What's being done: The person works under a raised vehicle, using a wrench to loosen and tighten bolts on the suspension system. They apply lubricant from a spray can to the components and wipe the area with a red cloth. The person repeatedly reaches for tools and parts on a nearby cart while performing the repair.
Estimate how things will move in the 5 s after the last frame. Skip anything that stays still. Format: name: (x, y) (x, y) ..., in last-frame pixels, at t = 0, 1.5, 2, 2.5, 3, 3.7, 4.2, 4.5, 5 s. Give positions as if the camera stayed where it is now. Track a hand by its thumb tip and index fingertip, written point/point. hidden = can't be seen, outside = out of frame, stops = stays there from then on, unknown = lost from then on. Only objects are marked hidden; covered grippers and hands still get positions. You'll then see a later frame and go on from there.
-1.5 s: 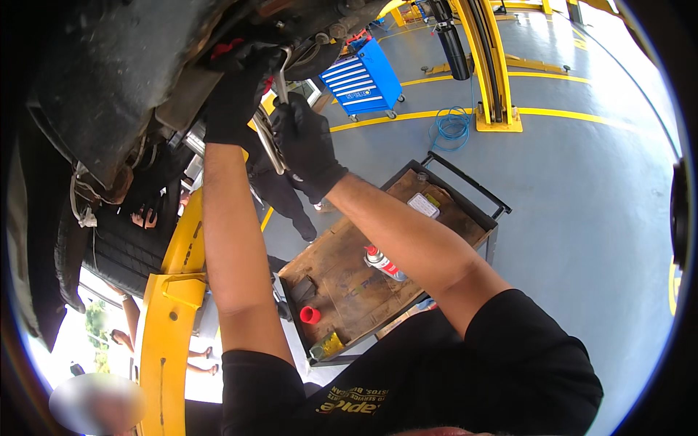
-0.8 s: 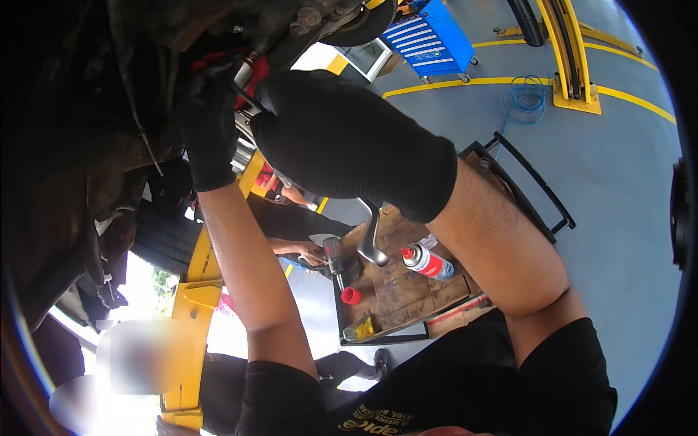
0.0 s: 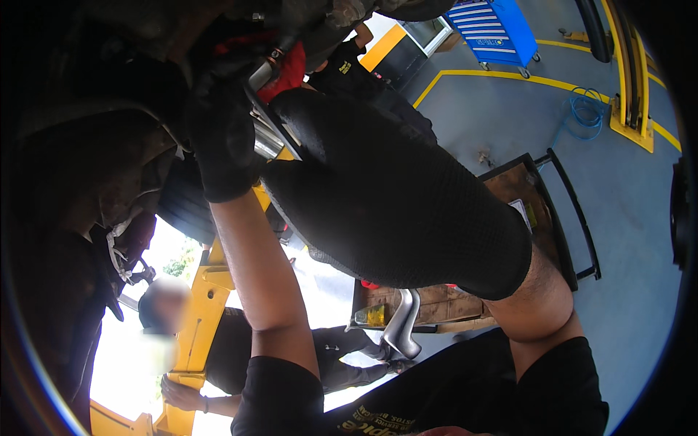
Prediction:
silver offset box-end wrench: (288, 142) (278, 130) (303, 134) (296, 127) (304, 99) (333, 130) (309, 128) (308, 125) (314, 119)
left hand: (240, 81)/(241, 64) (241, 80)/(241, 60) (252, 79)/(254, 61) (253, 78)/(255, 57) (259, 65)/(257, 46) (269, 66)/(273, 50) (263, 66)/(266, 48) (270, 64)/(273, 46) (275, 61)/(278, 40)
right hand: (292, 198)/(282, 162) (309, 190)/(275, 147) (329, 187)/(312, 150) (326, 168)/(311, 127) (355, 142)/(319, 99) (354, 148)/(324, 96) (324, 173)/(305, 115) (333, 156)/(297, 104) (318, 143)/(314, 94)

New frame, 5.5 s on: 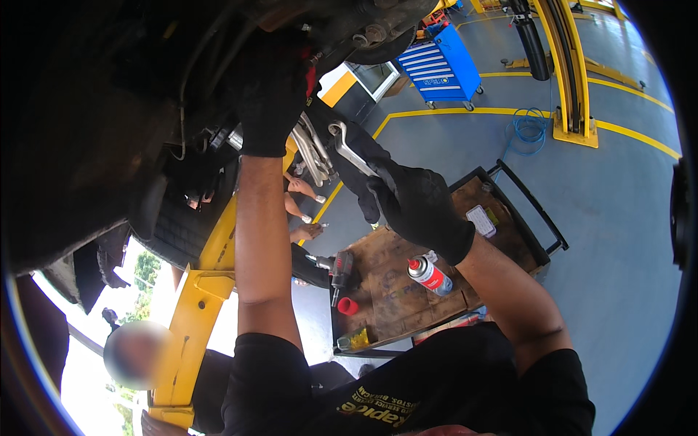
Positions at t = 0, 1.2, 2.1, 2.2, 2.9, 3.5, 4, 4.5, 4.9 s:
silver offset box-end wrench: (369, 172) (341, 73) (347, 59) (344, 63) (359, 59) (353, 73) (359, 83) (351, 78) (354, 51)
left hand: (304, 66)/(299, 50) (298, 53)/(308, 33) (314, 35)/(311, 17) (297, 56)/(286, 38) (289, 48)/(285, 31) (293, 55)/(285, 37) (296, 51)/(294, 37) (290, 55)/(284, 37) (297, 58)/(296, 45)
right hand: (376, 184)/(371, 160) (363, 70)/(366, 59) (367, 60)/(375, 43) (363, 60)/(355, 32) (379, 60)/(366, 41) (366, 76)/(362, 58) (363, 102)/(363, 91) (357, 85)/(366, 76) (370, 50)/(377, 29)

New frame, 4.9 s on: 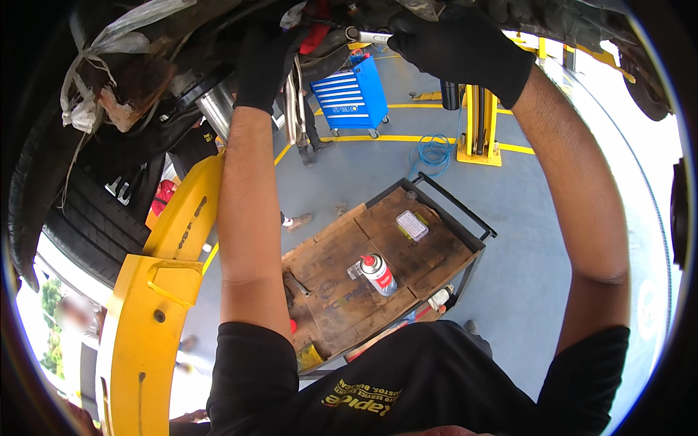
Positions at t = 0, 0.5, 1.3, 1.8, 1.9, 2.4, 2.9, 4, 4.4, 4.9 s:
silver offset box-end wrench: (383, 39) (374, 62) (378, 80) (353, 91) (347, 92) (331, 95) (361, 79) (334, 98) (336, 103) (325, 103)
left hand: (297, 37)/(299, 25) (310, 27)/(294, 13) (303, 28)/(287, 9) (299, 36)/(279, 6) (297, 37)/(276, 7) (292, 38)/outside (264, 39)/(246, 15) (276, 50)/(259, 6) (290, 49)/outside (294, 44)/(276, 4)
right hand: (403, 41)/(406, 30) (376, 78)/(377, 76) (380, 107)/(384, 101) (356, 109)/(364, 105) (350, 114)/(356, 106) (334, 120)/(338, 96) (362, 133)/(375, 84) (334, 132)/(348, 106) (336, 130)/(349, 111) (324, 123)/(332, 104)

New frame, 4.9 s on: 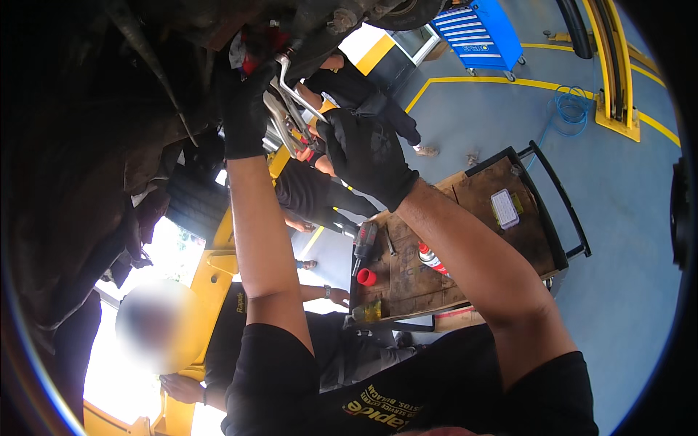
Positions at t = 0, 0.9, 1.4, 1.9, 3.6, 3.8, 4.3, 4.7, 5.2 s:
silver offset box-end wrench: (320, 116) (318, 110) (326, 111) (325, 110) (357, 51) (349, 49) (400, 38) (392, 44) (378, 61)
left hand: (272, 66)/(242, 32) (281, 65)/(265, 45) (278, 63)/(253, 33) (278, 60)/(255, 31) (317, 46)/(280, 19) (317, 39)/(276, 19) (313, 33)/(297, 16) (329, 27)/(310, 14) (315, 30)/(285, 14)
right hand: (323, 135)/(326, 114) (335, 132)/(317, 92) (329, 139)/(336, 112) (322, 143)/(331, 115) (353, 67)/(389, 47) (344, 66)/(388, 43) (406, 75)/(419, 51) (398, 70)/(412, 51) (385, 82)/(406, 81)

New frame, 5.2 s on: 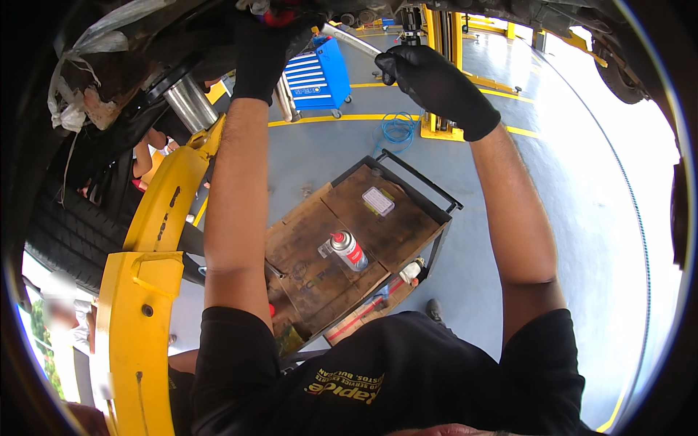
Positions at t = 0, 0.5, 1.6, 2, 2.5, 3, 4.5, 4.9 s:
silver offset box-end wrench: (375, 53) (371, 55) (343, 66) (339, 72) (359, 67) (359, 55) (374, 9) (388, 23)
left hand: (299, 23)/(269, 2) (304, 27)/outside (279, 62)/(266, 47) (275, 64)/(267, 55) (221, 73)/(225, 50) (226, 128)/(213, 123) (336, 307)/(331, 307) (338, 308)/(334, 307)
right hand: (384, 66)/(383, 71) (370, 66)/(371, 82) (351, 108)/(355, 98) (346, 117)/(350, 109) (362, 88)/(369, 81) (366, 90)/(372, 82) (396, 17)/(396, 8) (414, 30)/(406, 16)

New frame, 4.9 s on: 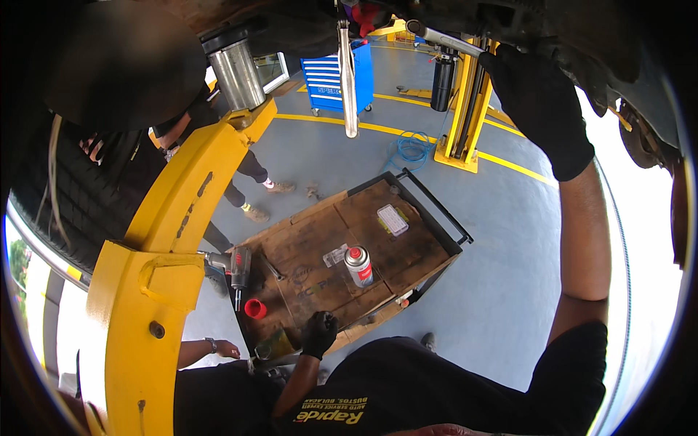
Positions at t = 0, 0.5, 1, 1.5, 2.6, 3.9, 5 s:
silver offset box-end wrench: (476, 51) (493, 63) (492, 68) (485, 72) (429, 250) stops
left hand: (335, 319)/(329, 316) (336, 321)/(331, 319) (338, 320)/(333, 318) (338, 320)/(331, 316) (371, 31)/(374, 6) (365, 29)/(387, 3) (354, 5)/outside
right hand: (498, 67)/(496, 52) (474, 66)/(502, 51) (467, 66)/(502, 64) (467, 74)/(494, 68) (429, 251)/(434, 248) (427, 255)/(430, 250) (425, 254)/(428, 248)

